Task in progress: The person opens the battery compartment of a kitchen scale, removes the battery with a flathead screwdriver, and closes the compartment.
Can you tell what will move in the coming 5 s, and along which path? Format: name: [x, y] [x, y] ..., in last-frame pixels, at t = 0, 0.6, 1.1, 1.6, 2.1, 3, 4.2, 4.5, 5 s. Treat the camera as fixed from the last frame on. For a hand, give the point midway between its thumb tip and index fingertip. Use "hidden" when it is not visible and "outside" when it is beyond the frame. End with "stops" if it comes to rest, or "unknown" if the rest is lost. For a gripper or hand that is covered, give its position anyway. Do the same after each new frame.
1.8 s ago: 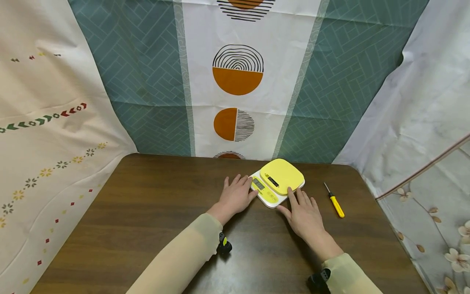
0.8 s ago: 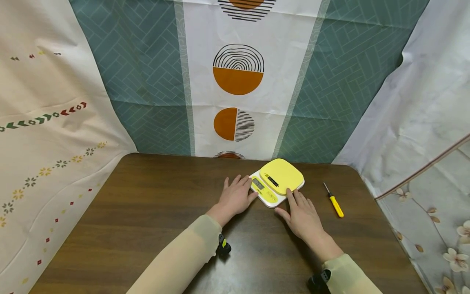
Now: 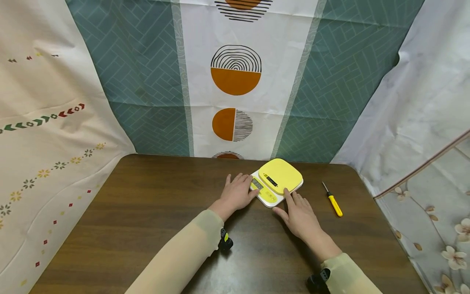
yellow and white kitchen scale: [275, 182] [274, 184] [273, 187] [269, 190] [263, 193] [254, 197] [254, 197] [254, 196] [249, 200]
left hand: [254, 183] [253, 189] [252, 195] [249, 200] [244, 205] [235, 214] [239, 196] [240, 197] [235, 200]
right hand: [279, 200] [277, 203] [276, 205] [274, 209] [271, 211] [263, 212] [266, 200] [266, 201] [261, 203]

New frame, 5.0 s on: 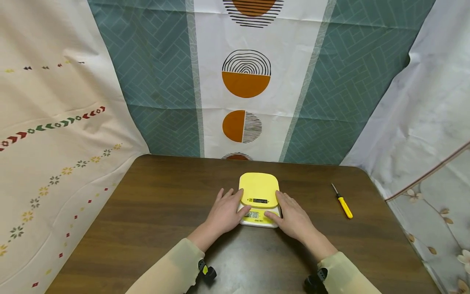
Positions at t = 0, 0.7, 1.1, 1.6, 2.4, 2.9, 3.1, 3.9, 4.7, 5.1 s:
yellow and white kitchen scale: [258, 199] [253, 202] [254, 201] [254, 201] [254, 201] [254, 202] [254, 202] [252, 201] [251, 195] [252, 191]
left hand: [245, 199] [234, 197] [233, 191] [233, 187] [234, 191] [235, 191] [234, 190] [233, 190] [230, 186] [231, 183]
right hand: [270, 202] [268, 199] [269, 193] [269, 193] [266, 196] [266, 196] [266, 195] [267, 192] [269, 187] [270, 183]

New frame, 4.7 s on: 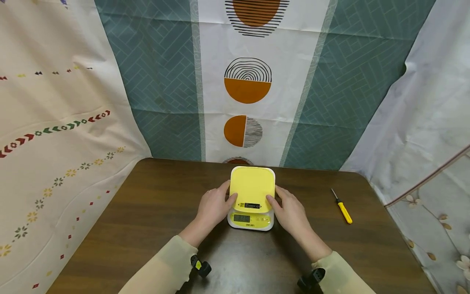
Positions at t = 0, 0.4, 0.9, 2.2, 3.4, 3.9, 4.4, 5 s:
yellow and white kitchen scale: [252, 198] [253, 194] [252, 189] [255, 181] [254, 183] [254, 185] [253, 185] [252, 189]
right hand: [269, 191] [271, 187] [271, 183] [275, 182] [272, 185] [270, 187] [269, 191] [268, 195]

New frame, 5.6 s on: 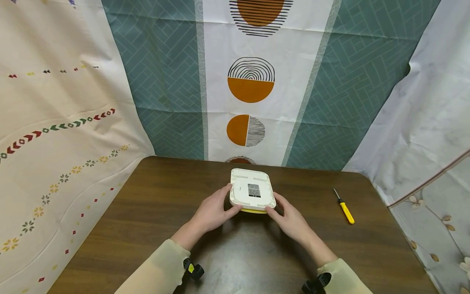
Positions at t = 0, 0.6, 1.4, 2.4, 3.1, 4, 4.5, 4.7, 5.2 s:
yellow and white kitchen scale: [252, 191] [250, 197] stops
left hand: [234, 195] [233, 204] [233, 210] [232, 187] unknown
right hand: [266, 199] [264, 205] [264, 211] [264, 211] [260, 213] [260, 212] unknown

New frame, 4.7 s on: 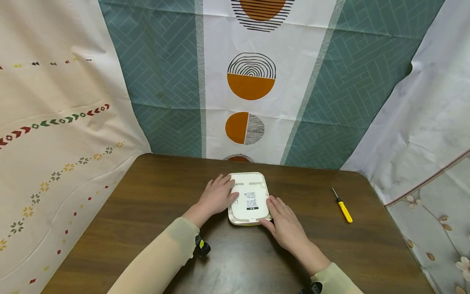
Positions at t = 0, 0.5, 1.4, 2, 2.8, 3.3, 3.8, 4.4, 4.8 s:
left hand: [234, 188] [232, 190] [228, 196] [226, 200] [227, 190] [227, 193] [226, 199] [224, 204] [222, 204]

